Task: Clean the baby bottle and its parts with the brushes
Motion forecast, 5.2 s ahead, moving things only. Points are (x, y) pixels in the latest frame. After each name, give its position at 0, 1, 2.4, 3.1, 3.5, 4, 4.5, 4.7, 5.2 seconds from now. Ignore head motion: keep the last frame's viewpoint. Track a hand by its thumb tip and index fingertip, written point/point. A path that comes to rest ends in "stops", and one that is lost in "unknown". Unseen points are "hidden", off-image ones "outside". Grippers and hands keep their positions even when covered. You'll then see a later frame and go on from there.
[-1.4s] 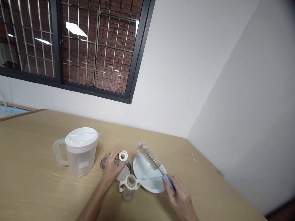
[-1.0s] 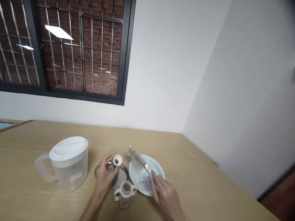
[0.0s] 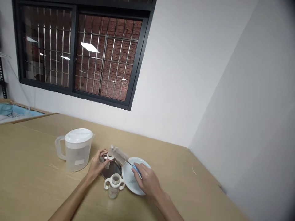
large bottle brush with blue handle: (125, 161) (128, 164) (168, 160) (168, 161) (158, 167) (156, 170) stops
small white bottle cap ring: (110, 156) (112, 155) (111, 169) stops
left hand: (110, 158)/(106, 150) (111, 158)/(107, 148) (112, 172)/(113, 164) (109, 171)/(111, 163) (108, 171)/(112, 163) (111, 162)/(111, 161) (135, 157)/(132, 155) (147, 166)/(142, 164) (148, 170)/(144, 169)
right hand: (135, 170)/(134, 166) (136, 176)/(134, 171) (170, 170)/(170, 171) (170, 171)/(170, 171) (162, 174)/(163, 179) (163, 171)/(161, 175) (158, 175)/(162, 185) (157, 175)/(160, 184) (157, 172)/(157, 176)

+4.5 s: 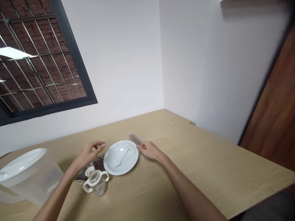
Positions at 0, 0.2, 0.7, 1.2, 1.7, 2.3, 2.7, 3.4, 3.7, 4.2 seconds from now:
clear nipple with weighted straw: (124, 156) (124, 156) (123, 156) (116, 147) (113, 149) (108, 149) (109, 150) (112, 148) (114, 146) (103, 138)
thin wire straw brush: (127, 158) (127, 158) (127, 158) (132, 147) (107, 121) (101, 132) (102, 133) (106, 136) (110, 137) (104, 138)
left hand: (105, 145)/(106, 145) (125, 145)/(121, 146) (130, 147)/(127, 149) (114, 144)/(115, 141) (114, 149)/(116, 145) (110, 150)/(113, 145) (111, 150)/(115, 145) (113, 144)/(116, 141) (114, 141)/(117, 138) (104, 132)/(109, 129)
right hand: (137, 146)/(144, 152) (137, 147)/(142, 153) (137, 144)/(138, 147) (139, 135)/(140, 139) (117, 109)/(120, 111) (107, 119)/(110, 121) (107, 121)/(109, 123) (106, 124)/(108, 126) (107, 125)/(108, 127) (103, 129)/(103, 131)

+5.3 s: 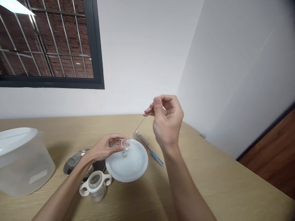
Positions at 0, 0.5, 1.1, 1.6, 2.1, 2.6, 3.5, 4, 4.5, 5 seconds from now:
clear nipple with weighted straw: (125, 147) (126, 147) (120, 137) (124, 143) (125, 146) (126, 144) (124, 140) (124, 139) (128, 144) (128, 146)
thin wire straw brush: (138, 126) (132, 128) (121, 143) (125, 133) (142, 124) (136, 127) (125, 139) (126, 139) (132, 130) (147, 126)
left hand: (126, 147)/(129, 140) (127, 147)/(130, 139) (119, 131)/(123, 125) (124, 142)/(127, 134) (127, 147)/(130, 139) (128, 145)/(131, 136) (124, 136)/(125, 128) (121, 133)/(123, 126) (127, 143)/(128, 134) (129, 147)/(131, 137)
right hand: (158, 95)/(157, 101) (142, 102)/(142, 106) (117, 118)/(118, 122) (126, 111)/(126, 115) (164, 94)/(163, 99) (153, 98)/(151, 103) (122, 113)/(123, 117) (121, 117)/(122, 121) (132, 107)/(132, 112) (171, 92)/(169, 98)

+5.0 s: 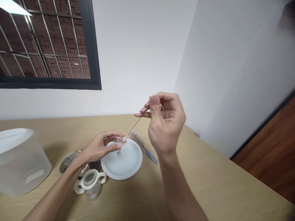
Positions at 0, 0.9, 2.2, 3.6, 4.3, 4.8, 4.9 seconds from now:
clear nipple with weighted straw: (121, 145) (120, 145) (119, 142) (118, 145) (114, 142) stops
thin wire straw brush: (134, 126) (124, 128) (120, 133) (121, 130) (114, 132) (113, 134) (113, 134)
left hand: (122, 146)/(124, 137) (122, 144)/(125, 135) (122, 142)/(123, 131) (120, 145)/(123, 135) (118, 139)/(120, 130) (116, 137)/(119, 128) (116, 137)/(119, 128)
right hand: (154, 95)/(153, 100) (133, 104)/(132, 107) (124, 108)/(124, 113) (133, 105)/(134, 107) (121, 110)/(121, 113) (118, 112)/(120, 114) (118, 112)/(119, 114)

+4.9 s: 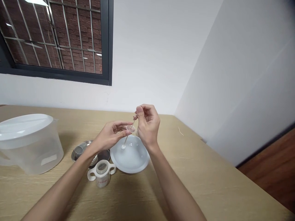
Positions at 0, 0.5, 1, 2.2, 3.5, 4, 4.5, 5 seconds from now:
clear nipple with weighted straw: (128, 134) (128, 134) (129, 133) (127, 133) (131, 139) (126, 143) (128, 142) (126, 139)
thin wire straw brush: (131, 128) (130, 130) (129, 131) (128, 133) (136, 126) (137, 127) (143, 125) (134, 126)
left hand: (133, 131)/(134, 123) (132, 131)/(133, 123) (132, 130)/(132, 123) (131, 128)/(131, 122) (135, 138)/(135, 131) (130, 144)/(133, 136) (130, 144)/(134, 135) (130, 138)/(134, 130)
right hand: (139, 107)/(138, 109) (137, 108)/(137, 110) (135, 109)/(134, 111) (131, 111)/(131, 113) (142, 106)/(141, 109) (158, 103)/(156, 105) (169, 101)/(168, 104) (145, 106)/(144, 109)

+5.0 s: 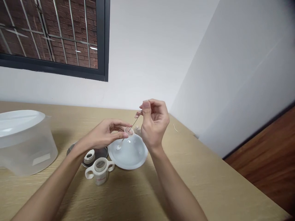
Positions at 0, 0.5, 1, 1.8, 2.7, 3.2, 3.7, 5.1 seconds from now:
clear nipple with weighted straw: (126, 136) (129, 135) (128, 134) (133, 138) (129, 142) (129, 142) (130, 140) (126, 130)
thin wire straw brush: (135, 122) (130, 132) (129, 137) (141, 123) (144, 123) (139, 125) (137, 126) (127, 132)
left hand: (130, 135)/(133, 127) (133, 135)/(133, 127) (131, 125)/(131, 120) (137, 137)/(137, 131) (133, 143)/(135, 135) (133, 141)/(135, 134) (135, 137)/(136, 130) (130, 124)/(130, 118)
right hand: (146, 101)/(146, 105) (134, 106)/(133, 109) (129, 108)/(129, 112) (151, 99)/(149, 103) (163, 99)/(162, 102) (152, 101)/(150, 104) (148, 102)/(147, 105) (134, 107)/(133, 110)

